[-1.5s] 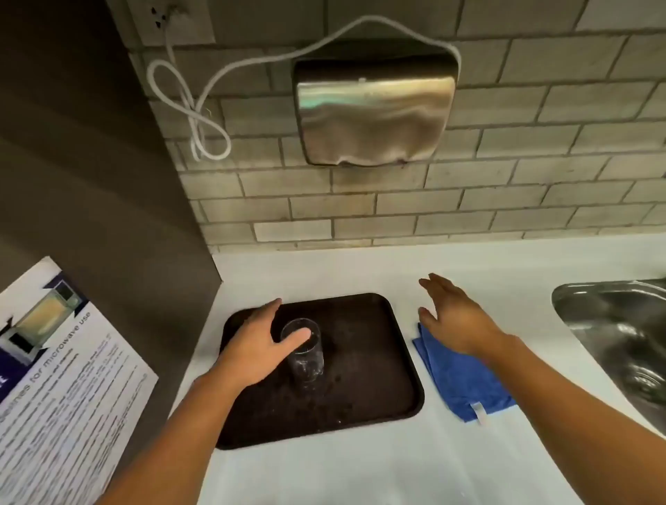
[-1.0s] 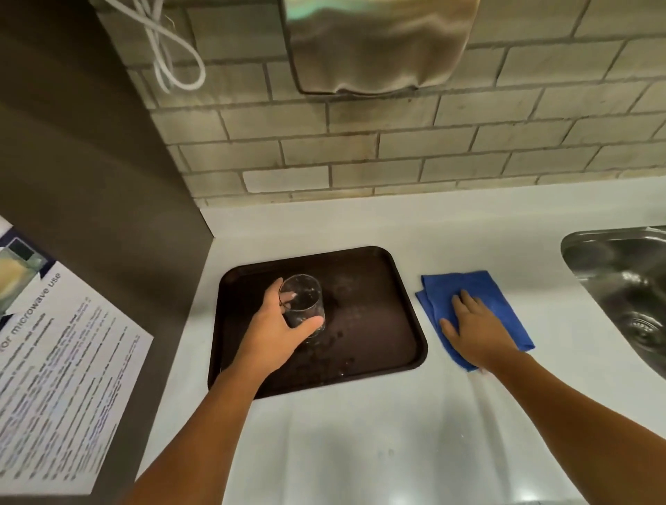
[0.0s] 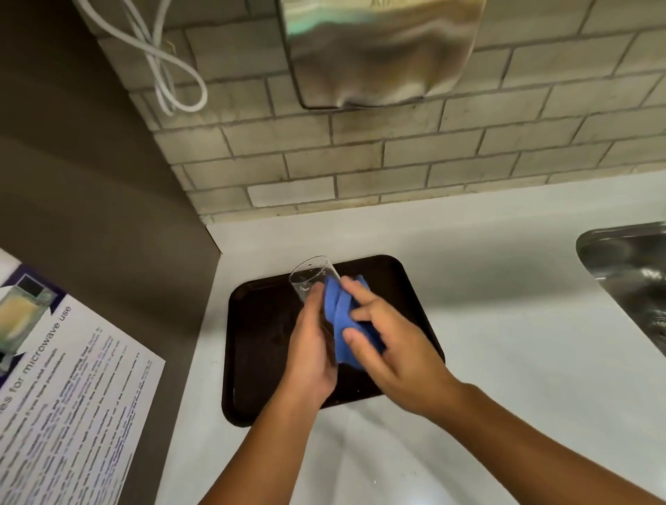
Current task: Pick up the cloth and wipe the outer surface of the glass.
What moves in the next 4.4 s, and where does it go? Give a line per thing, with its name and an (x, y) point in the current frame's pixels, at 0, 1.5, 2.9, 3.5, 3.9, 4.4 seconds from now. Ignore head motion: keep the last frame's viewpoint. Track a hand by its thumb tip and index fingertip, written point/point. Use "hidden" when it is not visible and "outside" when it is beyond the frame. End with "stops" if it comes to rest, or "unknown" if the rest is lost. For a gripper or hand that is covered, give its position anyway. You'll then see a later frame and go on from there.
clear drinking glass: (321, 302) (317, 308) (340, 325) (340, 330) (336, 328) (331, 310)
blue cloth: (349, 320) (339, 328) (354, 285) (340, 280) (346, 282) (366, 339)
left hand: (319, 288)/(350, 290) (305, 280)/(342, 292) (342, 297)/(339, 300) (359, 312)/(340, 302) (345, 304)/(327, 297) (337, 292)/(324, 281)
right hand: (352, 332)/(346, 320) (356, 342)/(336, 312) (374, 315)/(354, 278) (374, 311)/(337, 284) (384, 324)/(348, 283) (362, 308)/(347, 300)

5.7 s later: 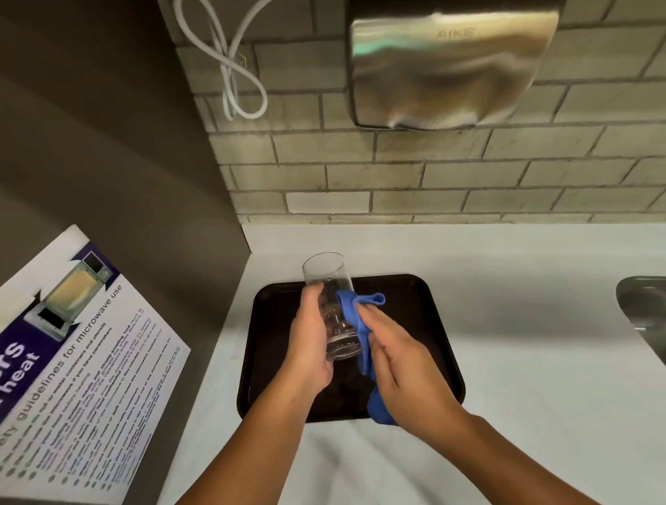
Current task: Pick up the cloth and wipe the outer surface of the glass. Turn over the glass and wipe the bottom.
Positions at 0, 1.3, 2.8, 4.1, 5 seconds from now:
clear drinking glass: (333, 306) (353, 300) (344, 309) (352, 309) (364, 324)
blue cloth: (366, 349) (381, 340) (372, 334) (383, 339) (395, 328)
left hand: (323, 283)/(348, 297) (342, 278)/(348, 284) (335, 282)/(368, 297) (339, 278)/(367, 294) (377, 302)/(361, 288)
right hand: (378, 337)/(358, 305) (386, 303)/(368, 279) (387, 336)/(363, 298) (391, 318)/(373, 287) (404, 298)/(386, 273)

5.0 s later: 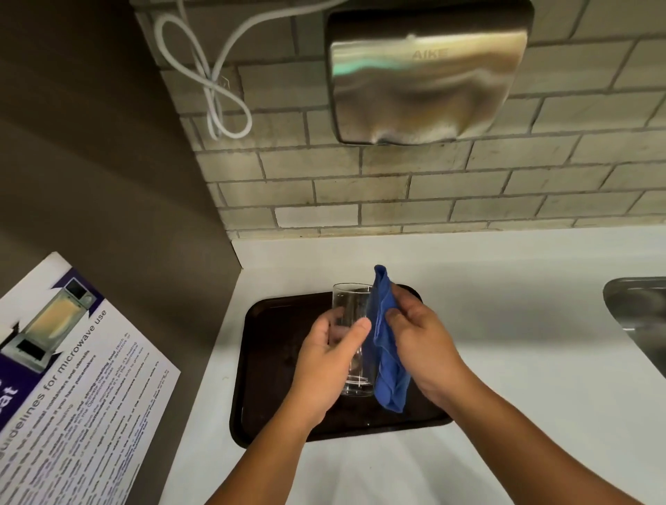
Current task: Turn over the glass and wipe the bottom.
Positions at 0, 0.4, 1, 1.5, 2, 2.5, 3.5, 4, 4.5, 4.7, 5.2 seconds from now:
clear drinking glass: (355, 338) (351, 338) (347, 345) (344, 322) (340, 328) (336, 338) (331, 325) (331, 335) (347, 344) (348, 347) (331, 334)
blue cloth: (386, 342) (361, 312) (348, 310) (374, 364) (375, 348) (353, 338) (365, 371) (345, 322) (374, 324) (347, 294) (340, 317)
left hand: (367, 316)/(351, 302) (357, 314)/(349, 304) (378, 341)/(354, 319) (335, 300)/(350, 309) (326, 300)/(356, 310) (334, 308)/(349, 315) (321, 299)/(351, 308) (321, 304)/(354, 308) (343, 316)/(360, 318) (344, 313)/(356, 317) (328, 306)/(351, 312)
right hand: (394, 310)/(375, 286) (375, 346)/(351, 302) (385, 344)/(348, 317) (384, 348)/(367, 304) (382, 338)/(360, 292) (376, 358)/(338, 319) (376, 359)/(347, 316) (369, 352)/(335, 309) (385, 309)/(354, 270) (369, 331)/(333, 295) (355, 338)/(335, 301)

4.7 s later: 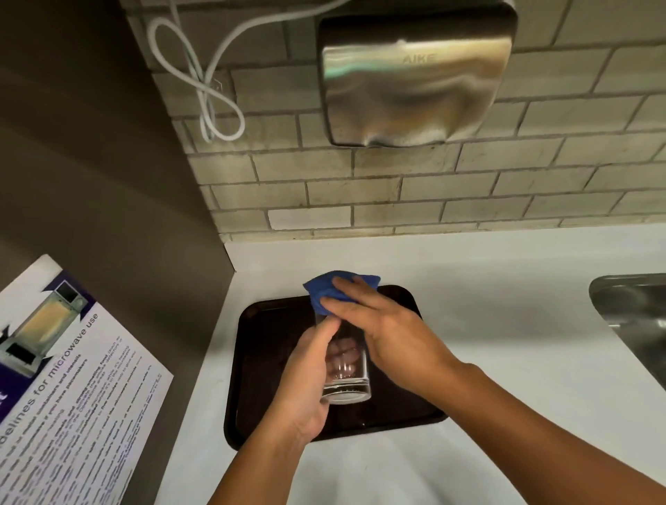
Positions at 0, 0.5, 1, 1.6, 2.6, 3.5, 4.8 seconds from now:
clear drinking glass: (342, 347) (325, 334) (327, 307) (327, 301) (339, 309) (343, 330) (343, 317)
blue cloth: (341, 294) (335, 316) (366, 334) (356, 345) (369, 356) (371, 337) (371, 329)
left hand: (338, 313)/(350, 317) (322, 306)/(345, 311) (346, 280)/(318, 273) (338, 276)/(331, 286) (352, 294)/(342, 281) (339, 303)/(346, 306) (340, 293)/(345, 292)
right hand: (364, 330)/(328, 295) (350, 337)/(330, 301) (374, 318)/(354, 289) (347, 306)/(343, 273) (370, 297)/(344, 296) (375, 298)/(359, 281) (371, 289)/(358, 275)

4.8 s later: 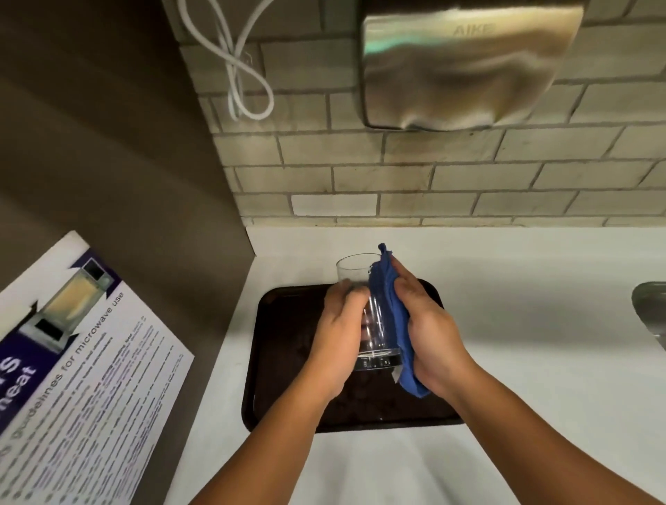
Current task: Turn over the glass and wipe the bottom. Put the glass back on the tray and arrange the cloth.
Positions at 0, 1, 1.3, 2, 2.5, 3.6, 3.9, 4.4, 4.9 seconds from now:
clear drinking glass: (370, 311) (359, 323) (362, 322) (375, 307) (363, 326) (358, 310) stops
blue cloth: (396, 325) (386, 346) (391, 344) (389, 370) (396, 363) (415, 346) (411, 337) (383, 302) (414, 317)
left hand: (367, 286)/(371, 284) (363, 286)/(352, 294) (369, 294)/(341, 299) (402, 312)/(358, 285) (374, 319)/(356, 297) (378, 328)/(343, 306) (338, 347)/(345, 347) (352, 293)/(365, 286) (362, 272)/(380, 283)
right hand: (399, 283)/(385, 267) (383, 299)/(361, 291) (389, 301)/(368, 293) (389, 310)/(354, 313) (393, 301)/(360, 317) (415, 327)/(406, 305) (417, 314)/(407, 292) (411, 284)/(423, 281) (468, 272)/(464, 272)

